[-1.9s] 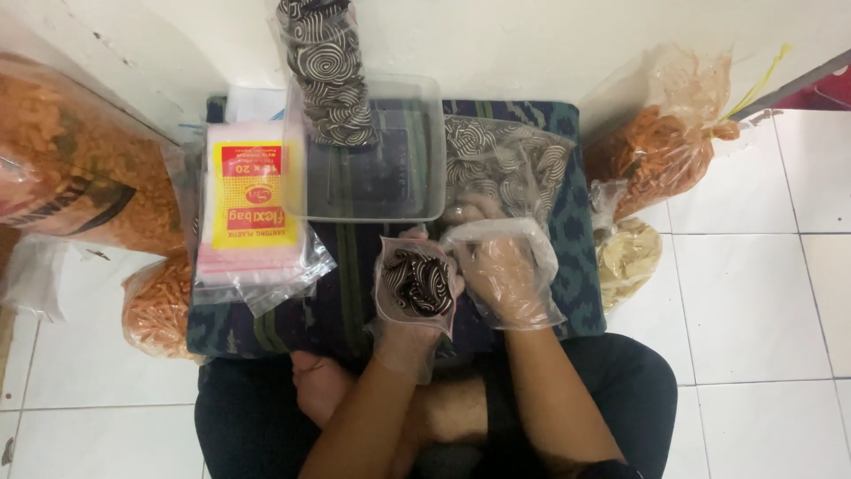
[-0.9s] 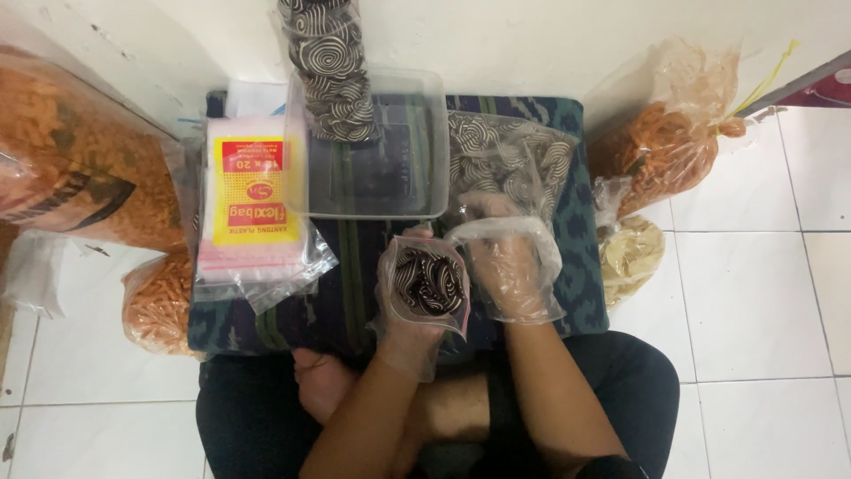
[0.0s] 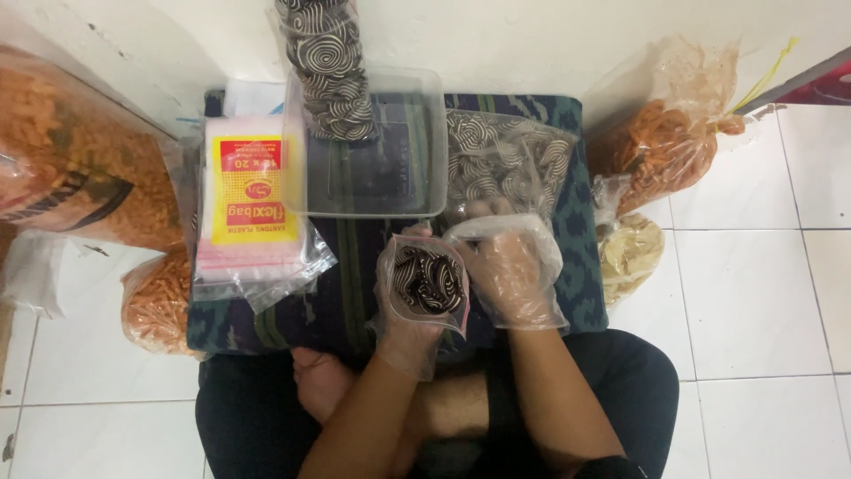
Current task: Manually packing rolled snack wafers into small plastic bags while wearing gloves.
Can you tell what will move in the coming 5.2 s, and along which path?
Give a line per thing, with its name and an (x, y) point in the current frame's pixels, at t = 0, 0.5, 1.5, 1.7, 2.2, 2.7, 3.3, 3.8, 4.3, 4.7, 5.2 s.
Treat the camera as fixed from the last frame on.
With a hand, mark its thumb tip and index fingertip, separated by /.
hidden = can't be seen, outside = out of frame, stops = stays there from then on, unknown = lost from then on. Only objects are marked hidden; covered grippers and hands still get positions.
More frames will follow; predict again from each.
small clear zip bag of spiral wafers: (425, 281) (426, 281) (440, 274) (456, 276) (466, 278) (473, 268) (466, 270) (461, 277) (460, 275) (454, 273) (449, 272)
handful of dark spiral wafers: hidden hidden (508, 248) (552, 274) (511, 273) (503, 286) (484, 283) (482, 280) (565, 253) hidden hidden
left hand: (395, 242)/(423, 235) (394, 243)/(422, 234) (396, 234)/(422, 234) (401, 240)/(425, 232) (409, 247)/(428, 238) (409, 241)/(428, 237) (414, 229)/(427, 230) (419, 232)/(434, 231) (412, 232)/(428, 234) stops
right hand: (451, 240)/(464, 218) (457, 229)/(467, 213) (529, 259)/(523, 239) (576, 286)/(592, 278) (525, 281)/(525, 263) (539, 285)/(537, 282) (506, 300)/(505, 299) (499, 291)/(496, 290) (559, 252)/(561, 246) (505, 254)/(485, 240) (469, 238)/(466, 205)

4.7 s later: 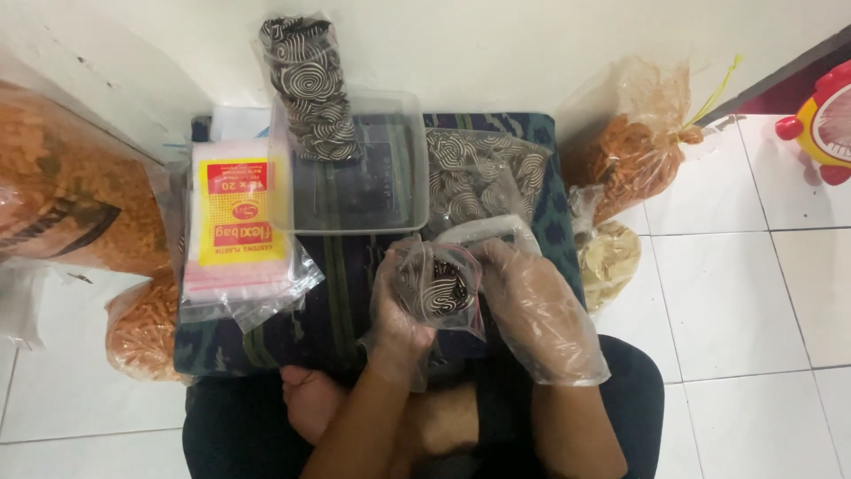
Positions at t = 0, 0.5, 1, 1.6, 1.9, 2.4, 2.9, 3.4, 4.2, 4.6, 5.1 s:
left hand: (391, 246)/(409, 246) (392, 246)/(417, 236) (396, 247)/(418, 239) (398, 244)/(416, 243) (395, 235)/(414, 237) (389, 237)/(412, 237) (391, 238)/(408, 239) (391, 237)/(406, 236) (402, 239)/(416, 245) (409, 234)/(427, 239) (411, 238)/(431, 239)
right hand: (486, 263)/(466, 251) (452, 250)/(448, 219) (481, 270)/(483, 239) (526, 294)/(535, 250) (449, 235)/(471, 185) (439, 230)/(468, 181) (441, 237)/(462, 215) (445, 237)/(462, 219) (457, 236)/(473, 219) (472, 217)/(485, 204) (480, 210)/(483, 205)

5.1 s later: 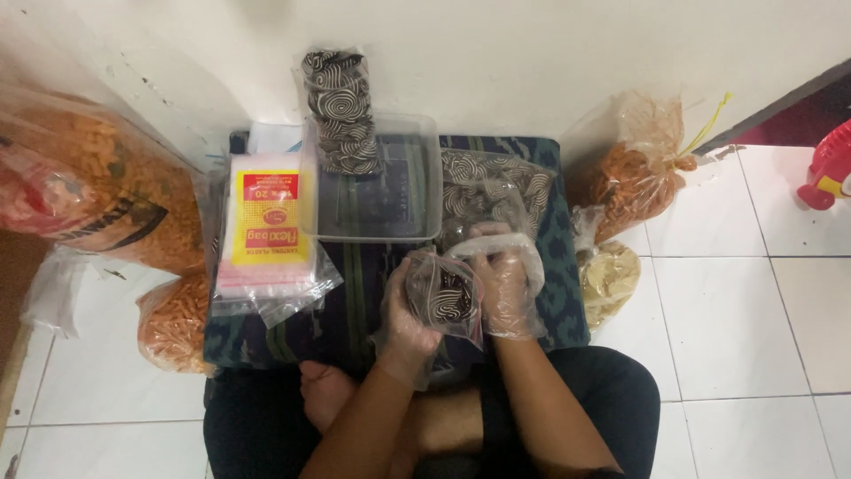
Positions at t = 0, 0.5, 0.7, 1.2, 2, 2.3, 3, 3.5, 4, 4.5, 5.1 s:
right hand: (473, 230)/(476, 225) (437, 254)/(453, 229) (434, 260)/(458, 226) (463, 243)/(480, 220) (468, 237)/(483, 223) (464, 238)/(481, 220) (459, 233)/(481, 216) (463, 241)/(488, 215) (463, 249)/(469, 227) (453, 264)/(466, 224) (458, 258)/(472, 212)

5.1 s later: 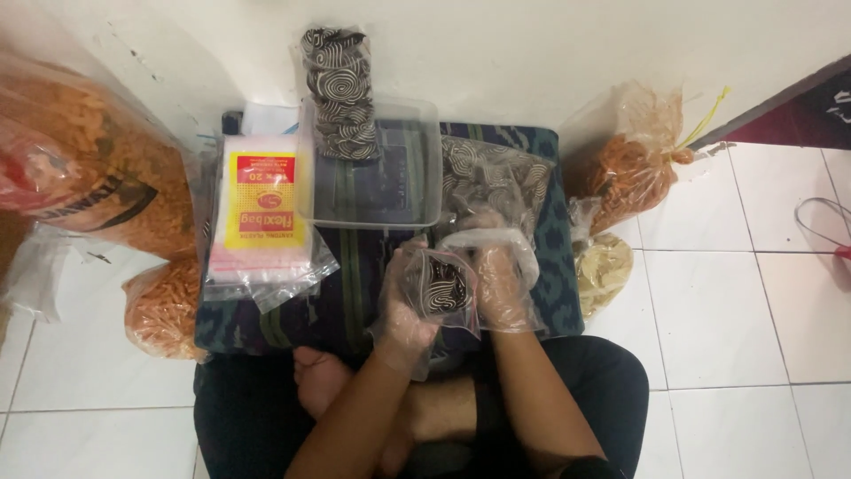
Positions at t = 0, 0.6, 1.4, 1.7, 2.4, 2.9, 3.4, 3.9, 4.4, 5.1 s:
small clear zip bag of spiral wafers: (439, 285) (438, 285) (440, 285) (438, 283) (427, 284) (431, 281) (430, 277) (421, 278) (416, 281) (417, 285)
right hand: (456, 245)/(471, 198) (461, 244)/(472, 210) (454, 245)/(471, 215) (455, 252)/(462, 232) (477, 263)/(481, 265) (470, 256)/(474, 259) (454, 244)/(457, 249) (474, 264)/(473, 257) (460, 255)/(459, 255) (455, 247)/(456, 245)

